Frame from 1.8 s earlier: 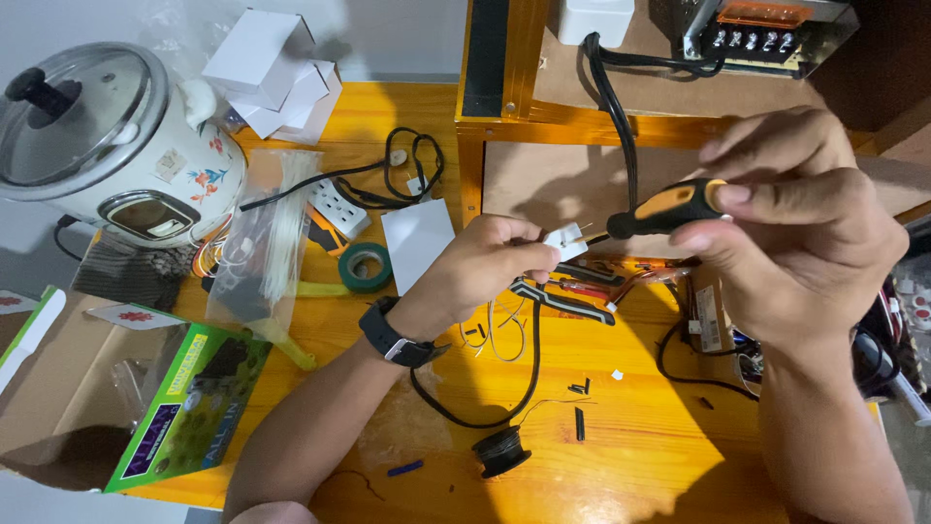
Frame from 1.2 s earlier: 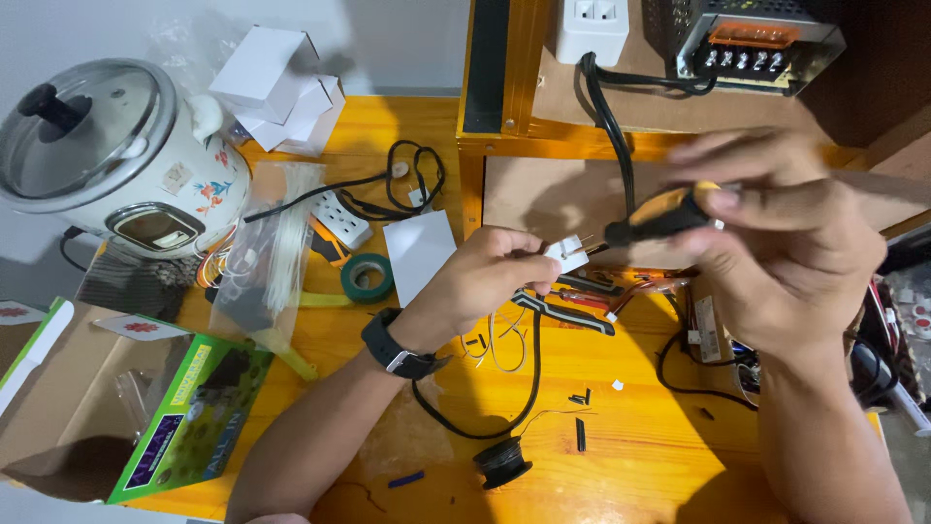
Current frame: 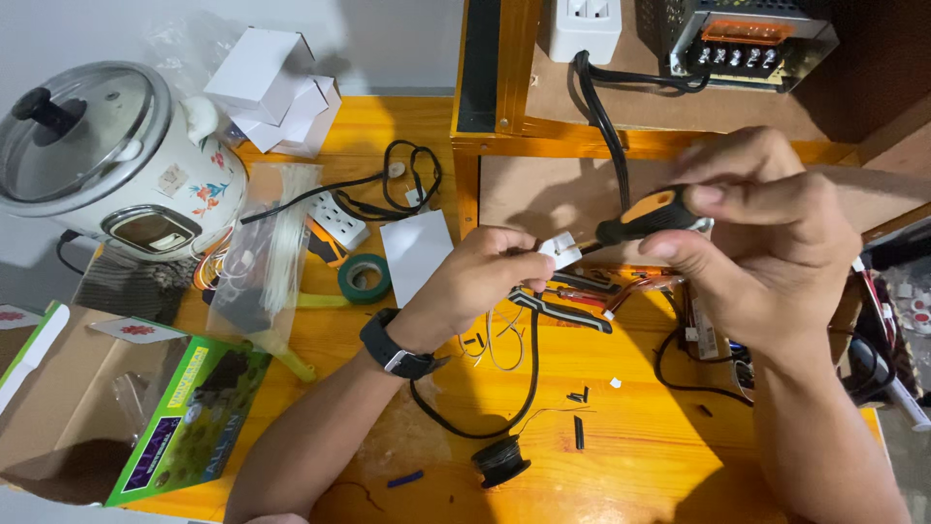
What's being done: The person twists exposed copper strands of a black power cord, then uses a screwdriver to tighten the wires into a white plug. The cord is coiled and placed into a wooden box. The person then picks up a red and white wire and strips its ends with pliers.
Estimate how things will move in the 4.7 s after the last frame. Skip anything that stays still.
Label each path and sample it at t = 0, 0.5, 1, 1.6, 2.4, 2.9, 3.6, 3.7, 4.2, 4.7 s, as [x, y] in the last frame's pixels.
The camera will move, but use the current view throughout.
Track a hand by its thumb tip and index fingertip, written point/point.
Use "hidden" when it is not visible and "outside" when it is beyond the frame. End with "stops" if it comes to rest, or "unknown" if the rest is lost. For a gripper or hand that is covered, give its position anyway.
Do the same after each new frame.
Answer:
black and orange screwdriver: [646, 217] [629, 214] [646, 210] [640, 219] [644, 228] [651, 212] [624, 288] [624, 306] [616, 310] [608, 313]
white plug: [560, 250] [560, 253] [561, 253] [560, 253] [568, 268] [571, 265] [541, 246] [543, 250] [540, 267] [532, 263]
left hand: [549, 264]/[550, 277] [548, 266]/[550, 278] [549, 265]/[552, 277] [548, 266]/[545, 280] [554, 274]/[557, 276] [558, 271]/[561, 278] [531, 268]/[533, 235] [532, 270]/[535, 241] [529, 282]/[527, 260] [521, 271]/[518, 249]
right hand: [652, 236]/[712, 197] [653, 237]/[697, 204] [672, 233]/[718, 199] [654, 236]/[708, 203] [649, 264]/[716, 218] [654, 242]/[722, 200] [625, 320]/[596, 279] [616, 329]/[580, 296] [605, 297]/[567, 281] [618, 284]/[636, 259]

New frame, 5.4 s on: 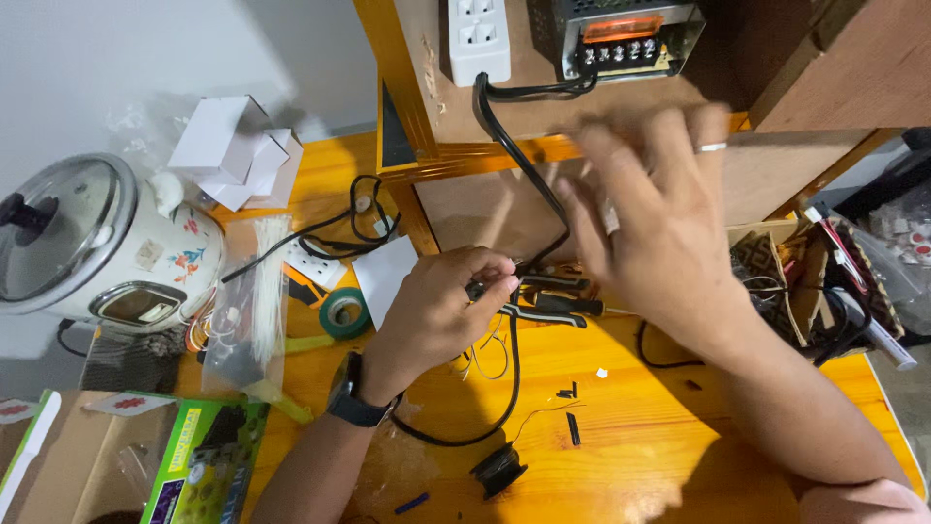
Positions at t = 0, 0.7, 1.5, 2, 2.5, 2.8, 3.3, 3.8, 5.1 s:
white plug: hidden hidden [485, 286] [492, 280] [490, 295] [488, 310] stops
black power cord: [498, 425] [535, 182] [550, 213] [572, 201] [629, 175] [596, 190] [591, 200] [550, 225] [543, 157]
black and grey pliers: [538, 303] [538, 303] [538, 303] [535, 335] [531, 306] [479, 279] [431, 289] [442, 302] [444, 335]
left hand: [512, 283]/[504, 273] [520, 293]/[515, 286] [513, 295]/[507, 270] [499, 317]/[524, 287] [512, 337]/[510, 276] [467, 308]/[466, 249] [409, 309]/[405, 283] [455, 282]/[448, 257] [498, 158]/[538, 175]
right hand: [569, 192]/[573, 151] [545, 188]/[564, 106] [545, 229]/[556, 225] [560, 213]/[568, 204] [613, 180]/[633, 181] [582, 203]/[600, 188] [582, 218]/[593, 203] [547, 247]/[537, 224] [586, 91]/[590, 98]

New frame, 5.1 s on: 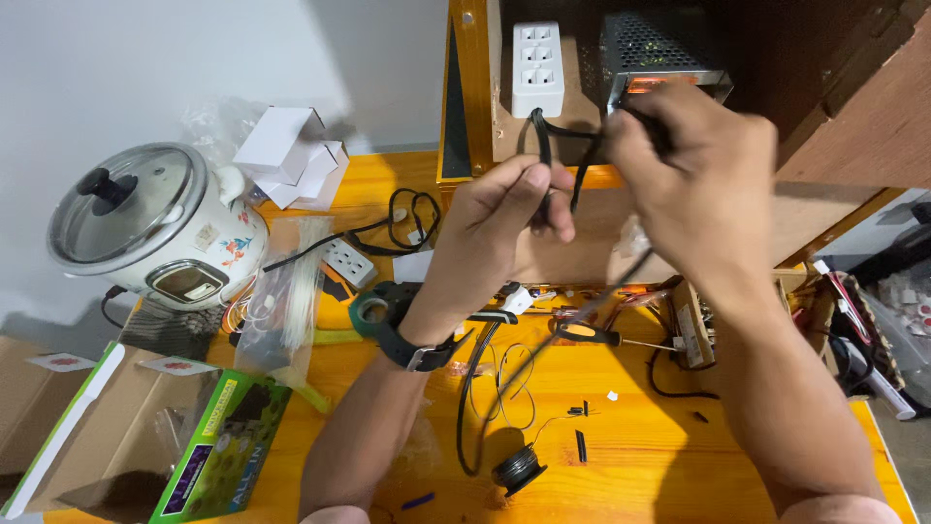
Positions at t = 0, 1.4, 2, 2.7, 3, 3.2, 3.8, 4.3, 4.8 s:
white plug: [518, 301] [518, 301] [518, 301] [518, 301] hidden hidden hidden hidden [652, 246]
black power cord: [579, 175] [569, 150] [522, 135] [564, 163] [541, 121] [531, 143] [547, 178] [519, 167] [519, 182]
left hand: [540, 170]/[572, 190] [536, 135]/[576, 187] [476, 83]/[516, 100] [560, 159]/[570, 192] [511, 92]/[551, 96] [499, 126]/[519, 141] [551, 184]/[581, 215] [475, 144]/[492, 176] [482, 157]/[502, 175]
right hand: [623, 121]/[625, 128] [573, 121]/[575, 136] [573, 258]/[575, 299] [558, 204]/[567, 164] [522, 300]/[527, 312] [552, 261]/[570, 306] [564, 198]/[561, 178] [540, 301]/[536, 275] [646, 277]/[644, 227]

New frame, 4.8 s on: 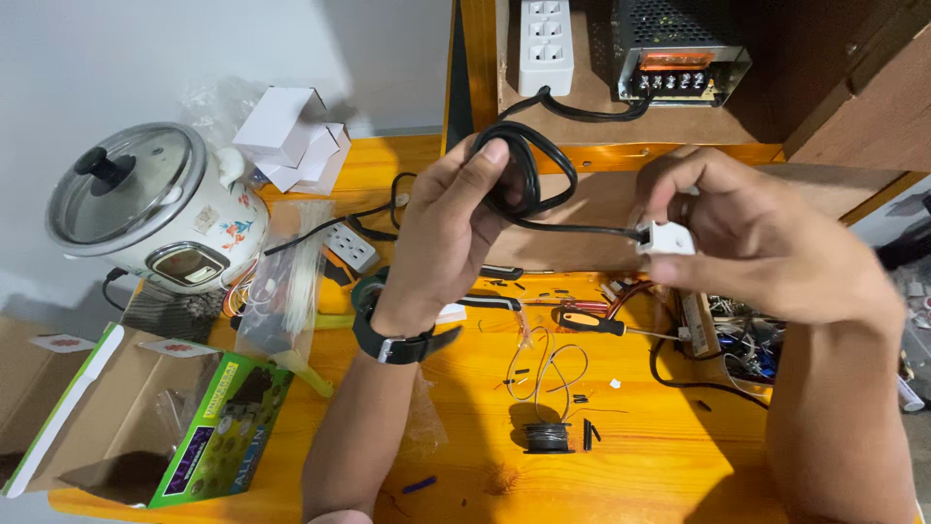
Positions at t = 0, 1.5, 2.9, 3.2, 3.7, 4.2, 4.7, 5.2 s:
white plug: [666, 240] [569, 190] [582, 216] [583, 215] [584, 212] [599, 181] [642, 54] hidden
black power cord: [529, 172] [564, 186] [585, 215] [583, 211] [579, 207] [592, 170] [633, 62] [599, 27]
left hand: [492, 146]/[512, 165] [530, 192]/[528, 152] [561, 211]/[560, 186] [552, 210]/[550, 197] [539, 215]/[545, 150] [613, 212]/[564, 127] [647, 24]/outside [548, 98]/[571, 12]
right hand: [658, 272]/[658, 220] [563, 214]/[576, 136] [591, 198]/[607, 168] [566, 221]/[598, 180] [599, 207]/[621, 179] [635, 156]/[657, 144] [616, 120]/[658, 2] [611, 38]/outside

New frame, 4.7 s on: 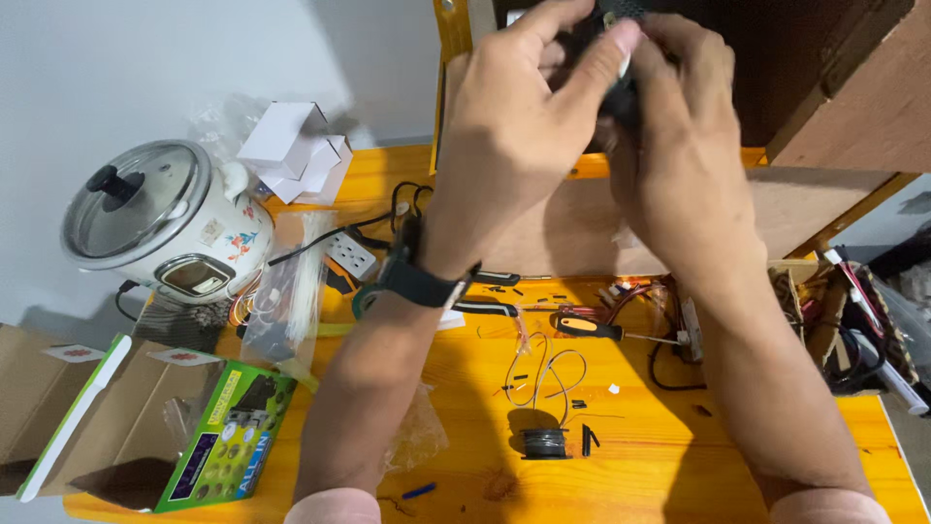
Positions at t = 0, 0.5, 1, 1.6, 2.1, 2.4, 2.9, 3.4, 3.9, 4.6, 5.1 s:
white plug: [620, 58] hidden hidden [571, 43] hidden hidden hidden hidden hidden hidden hidden
black power cord: [611, 65] [578, 34] [576, 50] [567, 89] stops
short red and black wire: hidden hidden hidden hidden hidden hidden hidden hidden [731, 295] [747, 239] [768, 259]
left hand: [621, 30]/outside [532, 103]/[550, 21] [539, 112]/[572, 53] [537, 153]/[567, 117] [617, 223]/[609, 213] [716, 285]/[717, 269] [749, 329]/[738, 319] [755, 359]/[729, 332] [699, 286]/[691, 283] [722, 276]/[724, 244] [746, 287]/[754, 264]
right hand: [600, 122]/[632, 9] [592, 44]/outside [614, 105]/[624, 3] [613, 94]/[626, 7] [751, 152]/[736, 130] [839, 226]/[831, 210] [834, 306]/[823, 282] [769, 331]/[752, 311] [779, 329]/[758, 306] [855, 371]/[835, 340] [848, 373]/[838, 357]

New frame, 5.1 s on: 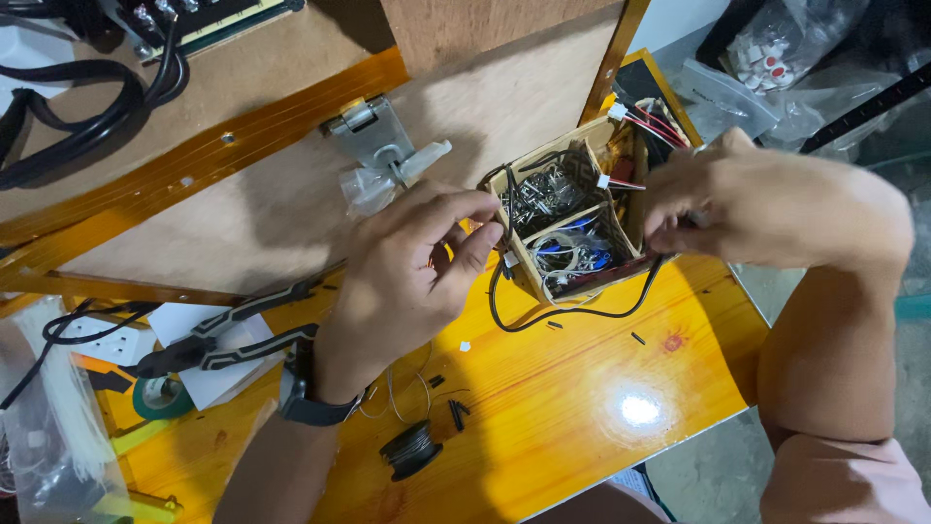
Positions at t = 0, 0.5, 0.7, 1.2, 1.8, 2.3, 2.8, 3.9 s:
short red and black wire: [506, 189] [545, 205] [518, 229] [381, 267] [308, 254] [253, 244] [299, 232] [161, 259]
red and white wire with connectors: [420, 271] [420, 271] [420, 271] [420, 271] [418, 280] [417, 287] [385, 270] [302, 241]
left hand: [497, 232]/[495, 201] [499, 238]/[504, 204] [451, 241]/[468, 206] [349, 282]/[352, 258] [328, 296]/[317, 285] [323, 297]/[272, 299] [366, 293]/[316, 281] [265, 297]/[220, 303]
right hand: [650, 252]/[641, 236] [606, 173]/[605, 157] [639, 179]/[630, 138] [598, 203]/[578, 161] [454, 258]/[448, 255] [413, 274]/[391, 261] [389, 270]/[375, 258] [408, 288]/[390, 285]

